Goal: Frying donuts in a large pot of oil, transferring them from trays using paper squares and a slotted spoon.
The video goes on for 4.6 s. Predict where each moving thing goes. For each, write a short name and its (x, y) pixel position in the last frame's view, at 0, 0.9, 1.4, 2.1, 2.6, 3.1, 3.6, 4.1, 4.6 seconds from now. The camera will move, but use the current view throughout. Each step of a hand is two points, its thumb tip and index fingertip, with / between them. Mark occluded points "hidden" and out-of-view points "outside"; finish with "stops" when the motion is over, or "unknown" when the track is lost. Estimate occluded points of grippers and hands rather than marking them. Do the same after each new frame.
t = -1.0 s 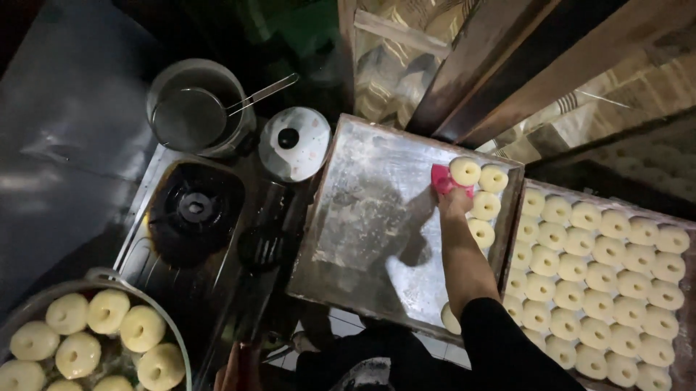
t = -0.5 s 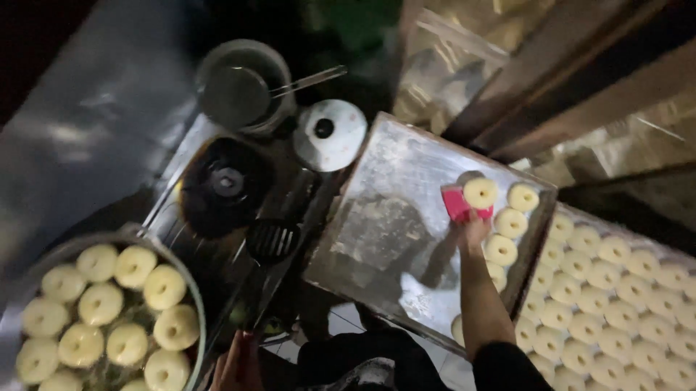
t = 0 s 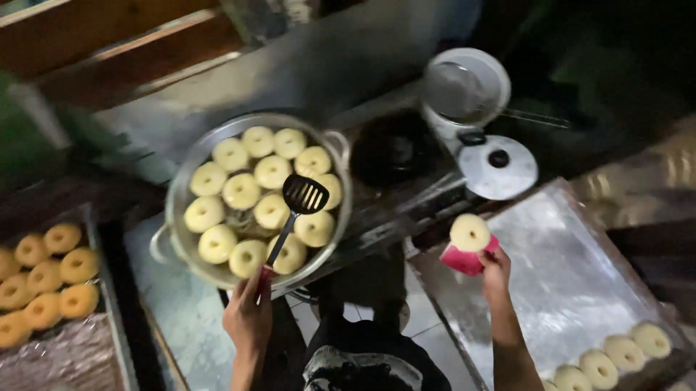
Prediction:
pink plastic dough scraper: (465, 257) (281, 220) (309, 180) (418, 245) (461, 273) (419, 296) (288, 390) outside outside
black slotted spatula with red handle: (286, 231) (215, 221) (210, 230) (225, 241) (306, 278) (283, 341) outside outside outside
pale raw ring donut: (470, 232) (315, 192) (321, 201) stops
left hand: (267, 279)/(262, 267) (193, 256)/(197, 247) (189, 268)/(192, 259) (222, 288)/(210, 273) (313, 331)/(301, 317) outside/(289, 384) outside outside outside
right hand: (476, 250)/(483, 239) (321, 201)/(320, 192) (347, 174)/(354, 165) (440, 244)/(445, 244) (476, 263)/(475, 262) (436, 276)/(435, 274) (323, 331)/(321, 328) (251, 341)/(255, 346) (174, 348)/(182, 341)

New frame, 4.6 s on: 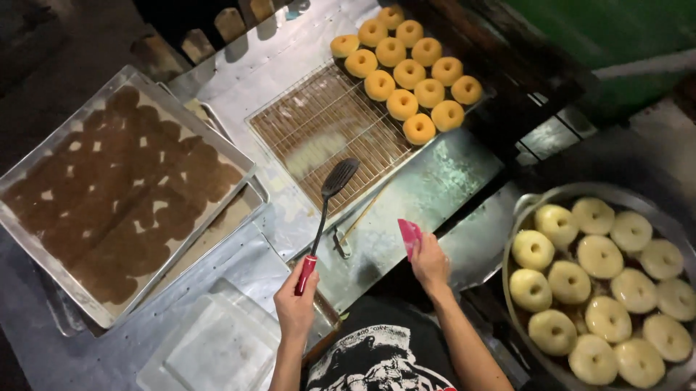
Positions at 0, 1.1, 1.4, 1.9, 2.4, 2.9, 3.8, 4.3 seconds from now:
pink plastic dough scraper: (410, 237) outside outside stops
black slotted spatula with red handle: (322, 223) (438, 297) (435, 315) (293, 241) (295, 233) (285, 235) (386, 265) (414, 317)
long thin wooden stick: (362, 212) (362, 212) (362, 212) (362, 212) (362, 212) (368, 206) (428, 295) (420, 296)
left hand: (316, 274)/(304, 256) (393, 324)/(397, 302) (390, 345)/(394, 321) (288, 293)/(278, 275) (294, 282)/(285, 267) (282, 284)/(272, 270) (354, 311)/(353, 292) (412, 381)/(407, 377)
right hand: (417, 242)/(419, 241) outside outside (400, 278)/(395, 277) (365, 215)/(368, 229) (358, 209)/(365, 224) (421, 364)/(425, 352) outside

